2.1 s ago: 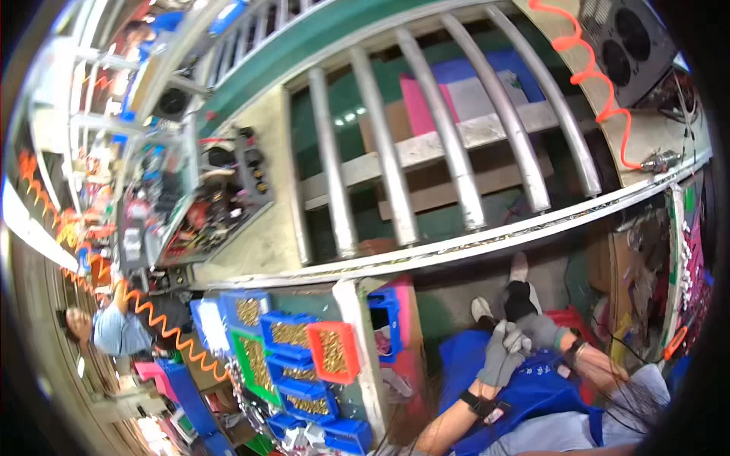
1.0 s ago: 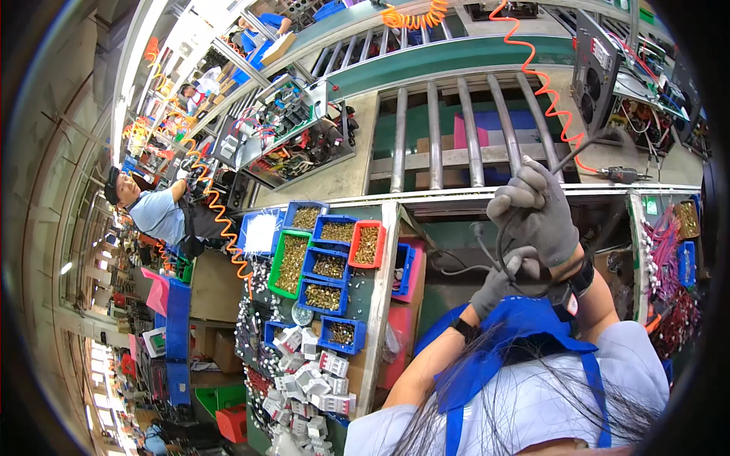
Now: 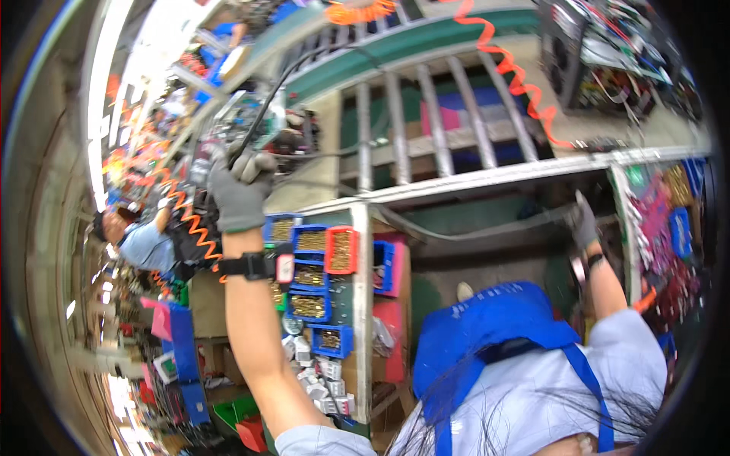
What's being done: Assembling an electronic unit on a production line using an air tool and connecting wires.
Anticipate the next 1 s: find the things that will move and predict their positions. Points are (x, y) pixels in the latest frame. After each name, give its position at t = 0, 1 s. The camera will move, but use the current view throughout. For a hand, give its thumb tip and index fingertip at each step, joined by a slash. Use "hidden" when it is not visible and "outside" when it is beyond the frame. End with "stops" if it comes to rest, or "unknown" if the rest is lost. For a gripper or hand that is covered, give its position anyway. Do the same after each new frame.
left hand: (223, 142)/(237, 149) (460, 251)/(465, 251)
right hand: (581, 195)/(578, 212) (625, 134)/(652, 228)

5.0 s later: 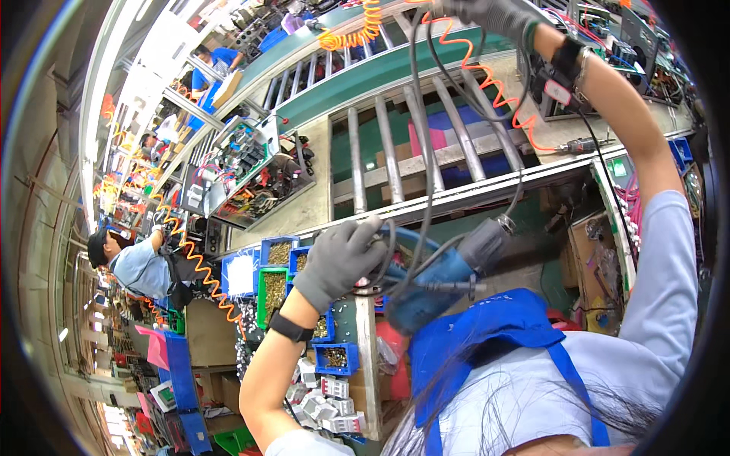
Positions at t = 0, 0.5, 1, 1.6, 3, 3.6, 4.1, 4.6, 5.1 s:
blue heat gun with power cord: (443, 279) (370, 181) (483, 285) (472, 190) (558, 454) outside outside hidden hidden
left hand: (369, 252)/(376, 245) (357, 237)/(346, 226) (418, 258)/(425, 250) (457, 242)/(438, 228) (508, 392)/(514, 373) (585, 435)/(589, 421) unknown
right hand: (439, 16)/(446, 19) (503, 273)/(508, 250) (484, 163)/(485, 153) (468, 263)/(455, 235) outside outside outside unknown

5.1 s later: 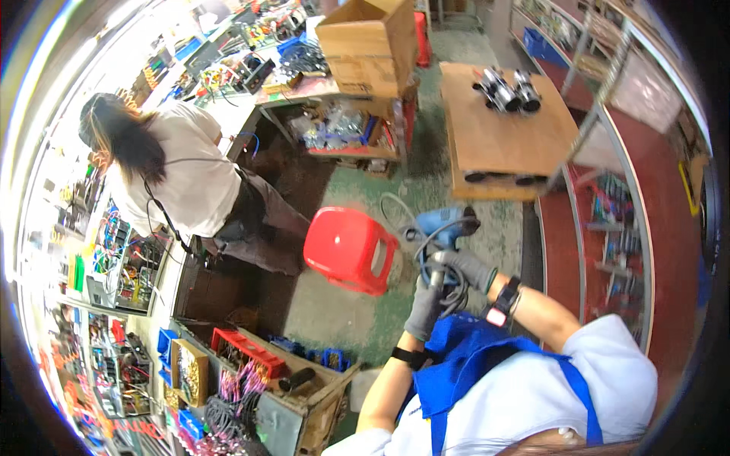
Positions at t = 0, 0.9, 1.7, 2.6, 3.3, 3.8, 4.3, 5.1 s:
blue heat gun with power cord: (443, 227) (331, 124) (282, 160) hidden hidden hidden hidden hidden
left hand: (436, 271)/(443, 271) (344, 138)/(349, 138) (278, 159)/(281, 160) (300, 155)/(304, 154) (323, 210)/(323, 212) (427, 291)/(426, 293) (533, 334)/(536, 329) outside
right hand: (439, 255)/(434, 258) (338, 136)/(344, 146) (287, 147)/(289, 154) (316, 129)/(322, 134) (310, 142)/(312, 148) (397, 150)/(401, 148) (387, 316)/(387, 312) (363, 454)/(361, 445)

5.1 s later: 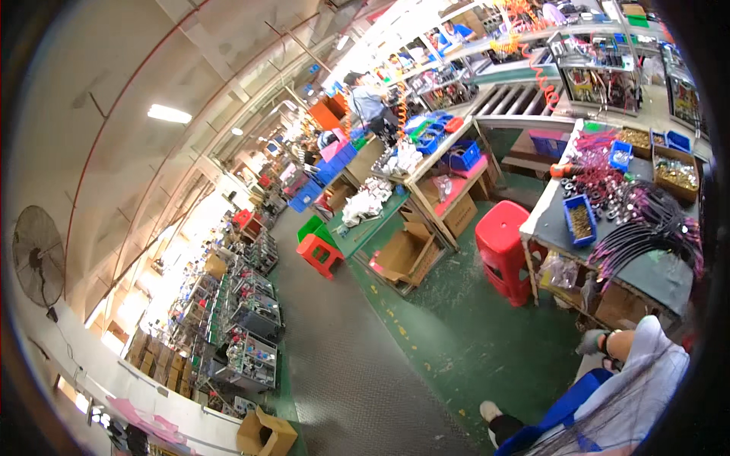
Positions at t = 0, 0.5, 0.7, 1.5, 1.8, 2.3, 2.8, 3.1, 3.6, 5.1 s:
left hand: outside (379, 373)/(382, 371) (385, 338)/(388, 337) (439, 115)/(433, 103) (467, 85)/(458, 70) (484, 121)/(486, 121) (476, 130)/(477, 132) (453, 121)/(453, 120) (417, 79)/(413, 78) (410, 68)/(412, 69)
right hand: (573, 353)/(580, 351) (521, 332)/(527, 331) (540, 314)/(543, 311) (446, 107)/(458, 87) (475, 86)/(478, 69) (498, 121)/(502, 121) (503, 130)/(507, 133) (492, 124)/(496, 127) (471, 92)/(471, 83) (461, 96)/(460, 86)

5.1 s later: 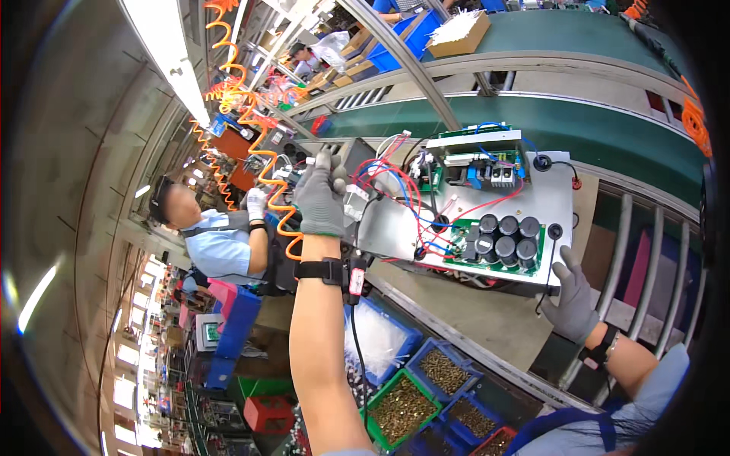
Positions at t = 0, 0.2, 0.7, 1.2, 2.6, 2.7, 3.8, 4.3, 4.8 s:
left hand: (320, 154)/(328, 155) (372, 219)/(380, 220) (433, 261)/(437, 265) (328, 315)/(338, 304) unknown
right hand: (542, 300)/(554, 267) (547, 295)/(555, 263) (557, 284)/(567, 258) (582, 350)/(590, 320) unknown

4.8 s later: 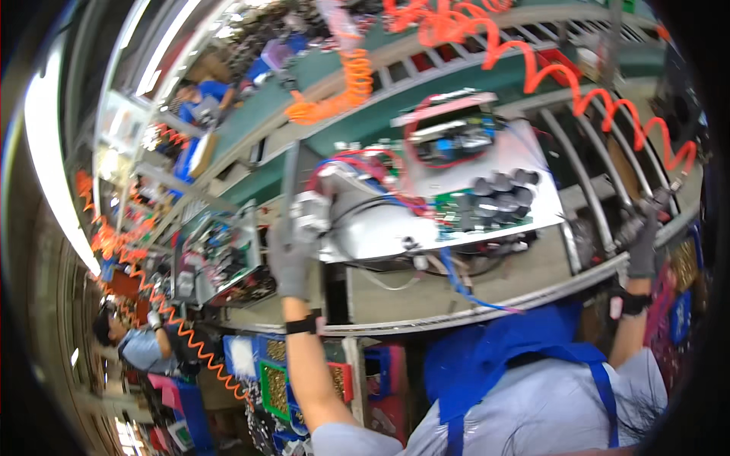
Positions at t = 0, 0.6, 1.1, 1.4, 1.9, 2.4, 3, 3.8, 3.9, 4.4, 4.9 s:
air screwdriver on orange coiled hose: (641, 219) (529, 281) (499, 285) stops
open electronic unit with capacitors and loose blue lead: (428, 199) (402, 212) (375, 211) stops
beige conveyor pallet: (433, 291) (407, 302) (414, 292) stops
red wire with pink terminal: (413, 125) (413, 125) (413, 125) (413, 125) (354, 187) (304, 223) (438, 197) (444, 182) (441, 192) (420, 207) (413, 208)
left hand: (306, 235)/(286, 215) (270, 245)/(260, 222) (280, 239)/(261, 218) (372, 172)/(351, 157) (253, 185)/(286, 165) (217, 276)/(226, 255) (416, 271)/(415, 261) (398, 261)/(398, 259) (391, 261)/(391, 260) (399, 250)/(389, 243) (318, 290)/(327, 289)
right hand: (645, 215)/(636, 216) (541, 265)/(540, 263) (502, 290)/(505, 289) (539, 279)/(539, 281) (527, 208)/(522, 172) (321, 228)/(320, 214) (406, 180)/(418, 179) (404, 158)/(413, 150) (404, 181)/(414, 176) (401, 205)/(413, 198) (397, 206)/(409, 197)

